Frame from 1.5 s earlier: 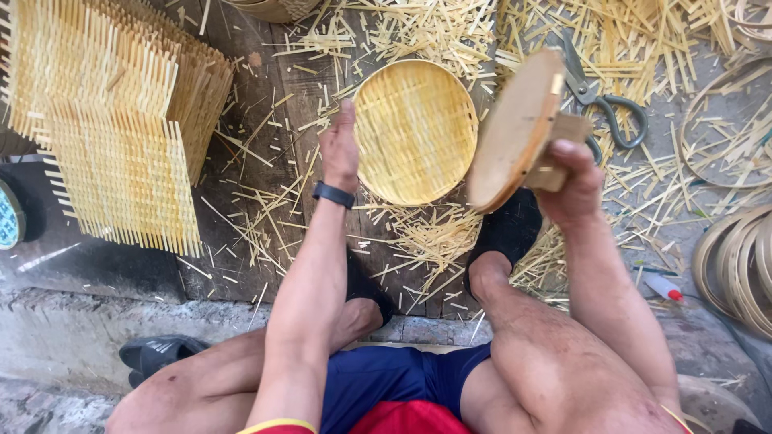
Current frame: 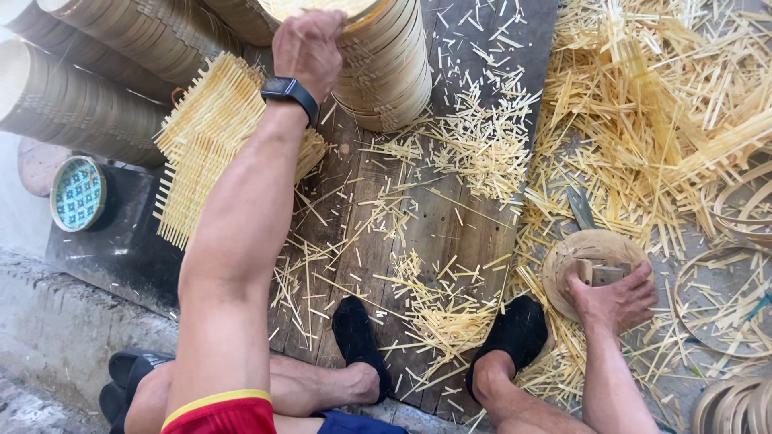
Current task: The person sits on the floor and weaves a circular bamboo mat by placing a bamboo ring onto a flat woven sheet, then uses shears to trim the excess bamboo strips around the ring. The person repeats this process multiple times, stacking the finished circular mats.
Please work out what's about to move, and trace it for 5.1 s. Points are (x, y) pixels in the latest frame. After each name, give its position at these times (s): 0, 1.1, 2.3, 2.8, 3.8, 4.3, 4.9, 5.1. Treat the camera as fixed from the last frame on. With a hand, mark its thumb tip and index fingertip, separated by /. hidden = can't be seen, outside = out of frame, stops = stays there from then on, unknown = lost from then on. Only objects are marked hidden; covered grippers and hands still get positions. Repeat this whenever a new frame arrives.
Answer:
round woven bamboo mat: (320, 7) hidden hidden hidden outside hidden hidden hidden
round wooden mold with handle: (594, 275) (476, 249) hidden hidden hidden hidden hidden hidden
woven bamboo sheet: (199, 193) (199, 193) (474, 254) (476, 245) (481, 254) stops
thin bamboo ring: (725, 301) (725, 301) (725, 301) (725, 301) (587, 216) (504, 252) (492, 233) (490, 234)
left hand: (330, 18)/(346, 14) (432, 234)/(429, 229) (435, 266)/(415, 241) (421, 245)/(417, 232) (480, 184)/(504, 192) (413, 197)/(412, 224) (393, 204)/(400, 233) (399, 209)/(418, 221)
right hand: (571, 277)/(649, 264) (516, 264)/(505, 263) (520, 274)/(529, 267) (548, 268)/(558, 264) (706, 256)/(662, 245) (590, 222)/(596, 270) (605, 247)/(588, 278) (576, 254)/(567, 250)

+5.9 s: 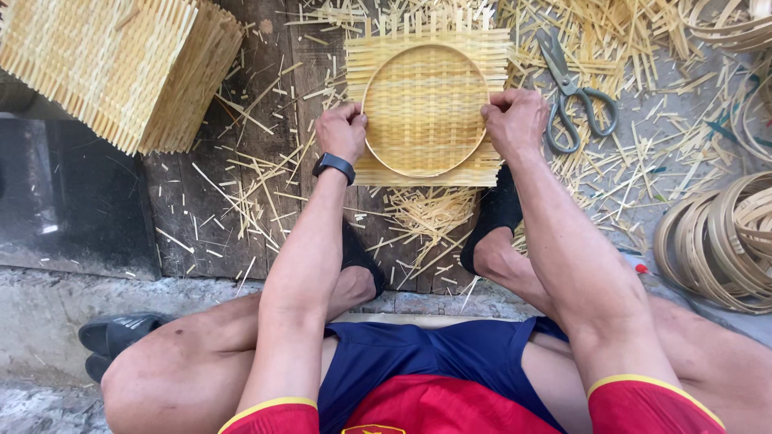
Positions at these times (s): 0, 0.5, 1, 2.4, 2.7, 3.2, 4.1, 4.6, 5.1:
round wooden mold with handle: hidden hidden hidden hidden hidden hidden (427, 129) (427, 110) (424, 122)
woven bamboo sheet: (426, 108) (426, 108) (426, 108) (430, 109) (428, 110) (427, 119) (431, 127) (433, 110) (424, 120)
thin bamboo ring: (426, 110) (430, 102) (432, 110) (426, 129) (423, 130) (421, 135) (411, 134) (411, 128) (413, 140)
large metal shears: (568, 92) (568, 92) (568, 92) (568, 92) (568, 92) (568, 92) (554, 103) (562, 135) (491, 138)
left hand: (362, 115)/(362, 104) (368, 113)/(363, 106) (372, 116)/(366, 111) (436, 35)/(423, 54) (434, 37)/(420, 57) (408, 40)/(387, 83) (390, 172)/(397, 151) (448, 135)/(402, 76) (444, 148)/(412, 81)
right hand: (488, 106)/(494, 98) (493, 106)/(498, 97) (493, 111)/(502, 102) (461, 46)/(457, 57) (478, 47)/(478, 83) (480, 54)/(477, 86) (555, 147)/(579, 125) (544, 164)/(555, 169) (475, 156)/(483, 170)

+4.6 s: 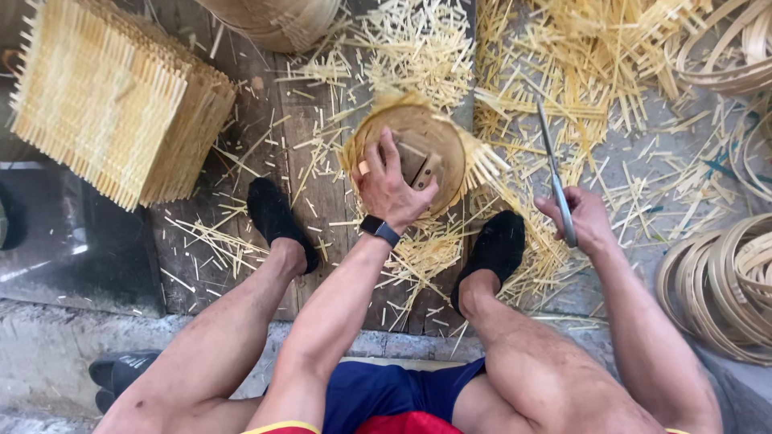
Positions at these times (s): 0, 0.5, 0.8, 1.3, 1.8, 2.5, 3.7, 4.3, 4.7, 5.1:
round wooden mold with handle: (410, 159) (409, 170) (412, 169) (417, 171) (420, 175) (419, 171) (412, 177) stops
woven bamboo sheet: (416, 159) (409, 167) (415, 170) (421, 171) (418, 176) (415, 171) (405, 176) (409, 174) stops
thin bamboo ring: (410, 159) (409, 170) (412, 169) (417, 171) (420, 175) (419, 171) (412, 177) stops
large metal shears: (554, 175) (474, 184) (497, 175) (486, 160) (494, 147) (496, 137) (471, 139) (487, 150) stops
left hand: (433, 181)/(383, 130) (431, 192)/(394, 133) (437, 193)/(405, 134) (440, 196)/(415, 137) (428, 209)/(437, 146) (432, 194)/(402, 134) (433, 195)/(385, 148) (420, 219)/(419, 147) (423, 211)/(406, 137) (414, 205)/(422, 143)
right hand: (536, 205)/(549, 207) (459, 203)/(470, 215) (492, 197)/(522, 181) (503, 174)/(523, 169) (520, 155)/(532, 156) (504, 164)/(538, 139) (492, 162)/(516, 140) (508, 157)/(522, 151) (501, 153)/(524, 152) (513, 150)/(526, 147)

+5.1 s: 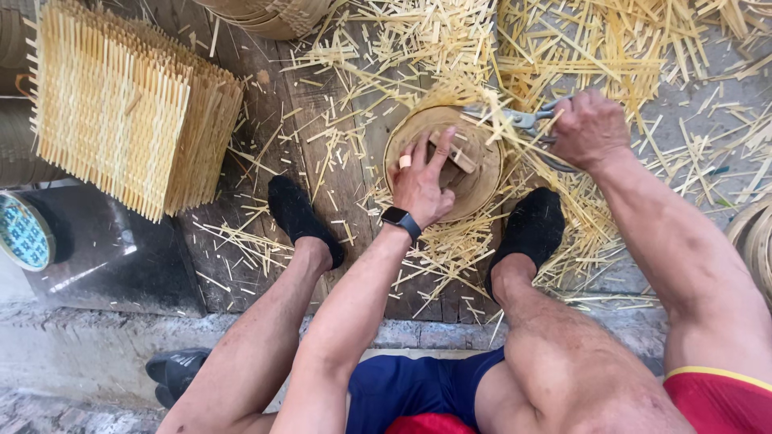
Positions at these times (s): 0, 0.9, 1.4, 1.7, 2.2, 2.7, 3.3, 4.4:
round wooden mold with handle: (444, 162) (445, 168) (445, 171) (444, 178) (442, 180) (447, 179) (449, 154) (511, 162)
woven bamboo sheet: (444, 158) (445, 167) (445, 171) (445, 177) (444, 179) (447, 178) (449, 154) (435, 134)
thin bamboo ring: (444, 162) (445, 167) (445, 171) (445, 177) (444, 179) (447, 178) (449, 154) (435, 134)
large metal shears: (528, 121) (534, 106) (580, 85) (596, 81) stops
left hand: (445, 193)/(451, 126) (469, 199)/(475, 141) (464, 173)/(471, 140) (451, 128)/(445, 117) (435, 116)/(429, 107) (403, 157)/(394, 154) (419, 195)/(424, 195) (393, 113)/(400, 132)
right hand: (555, 123)/(570, 118) (549, 135)/(575, 111) (580, 121)/(609, 104) (516, 159)/(524, 149) (490, 167)/(505, 160) (498, 178)/(500, 175) (488, 183)/(487, 188) (551, 167)/(516, 139)

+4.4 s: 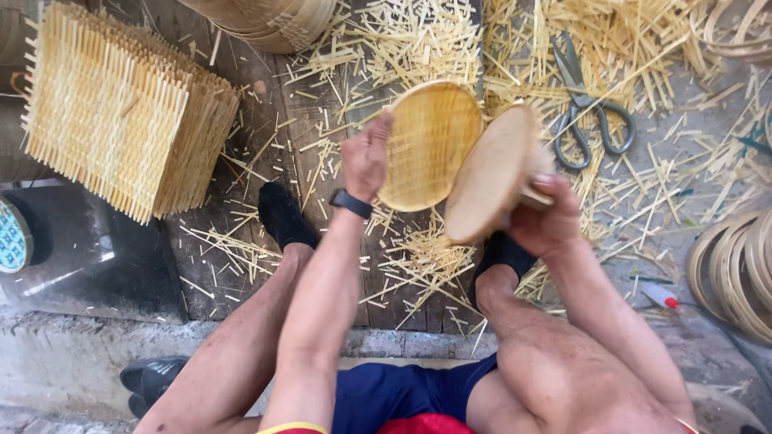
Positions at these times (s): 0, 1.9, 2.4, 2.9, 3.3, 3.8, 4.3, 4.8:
round wooden mold with handle: (497, 174) (594, 154) (453, 153) (434, 153) (434, 153) hidden hidden hidden
woven bamboo sheet: (106, 121) (106, 121) (106, 121) (105, 120) (64, 120) (438, 173) (432, 159) (418, 148)
left hand: (386, 123)/(393, 142) outside (397, 139)/(391, 130) (169, 146)/(134, 121) (103, 141)/(105, 153) (430, 259)/(442, 230) (374, 178)/(365, 172) (363, 172)/(356, 166)
right hand: (534, 177)/(502, 151) (576, 162)/(661, 122) (488, 149)/(483, 139) (500, 175)/(493, 178) (507, 177)/(500, 180) (507, 177)/(503, 170) (489, 170)/(494, 159) (534, 169)/(548, 154)

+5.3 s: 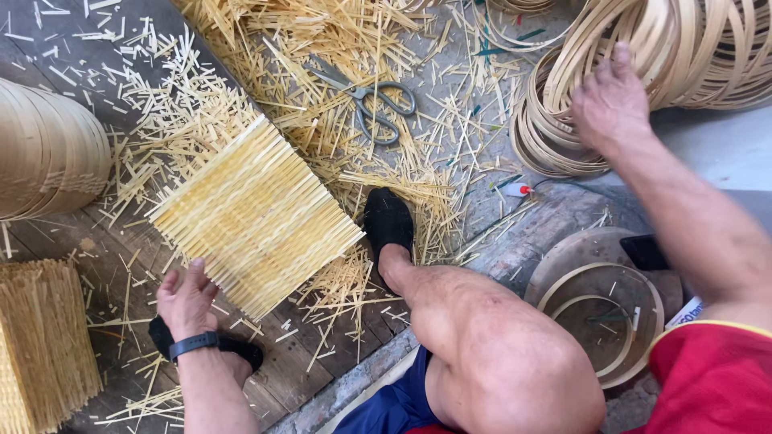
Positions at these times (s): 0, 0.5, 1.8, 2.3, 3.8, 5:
bunch of bamboo rings: (615, 54) (564, 29) (482, 62) (467, 81) (478, 81) (478, 81)
thin bamboo ring: hidden hidden hidden hidden (346, 132) (319, 253)
left hand: (200, 266)/(178, 273) (163, 278)/(143, 285) (153, 286)/(136, 290) (158, 293)/(143, 297) (296, 173)/(309, 160) (227, 232)/(235, 254)
right hand: (572, 118)/(584, 93) (527, 107)/(544, 81) (475, 121)/(472, 113) (410, 126)/(428, 110) (477, 114)/(481, 107) (322, 164)/(367, 199)

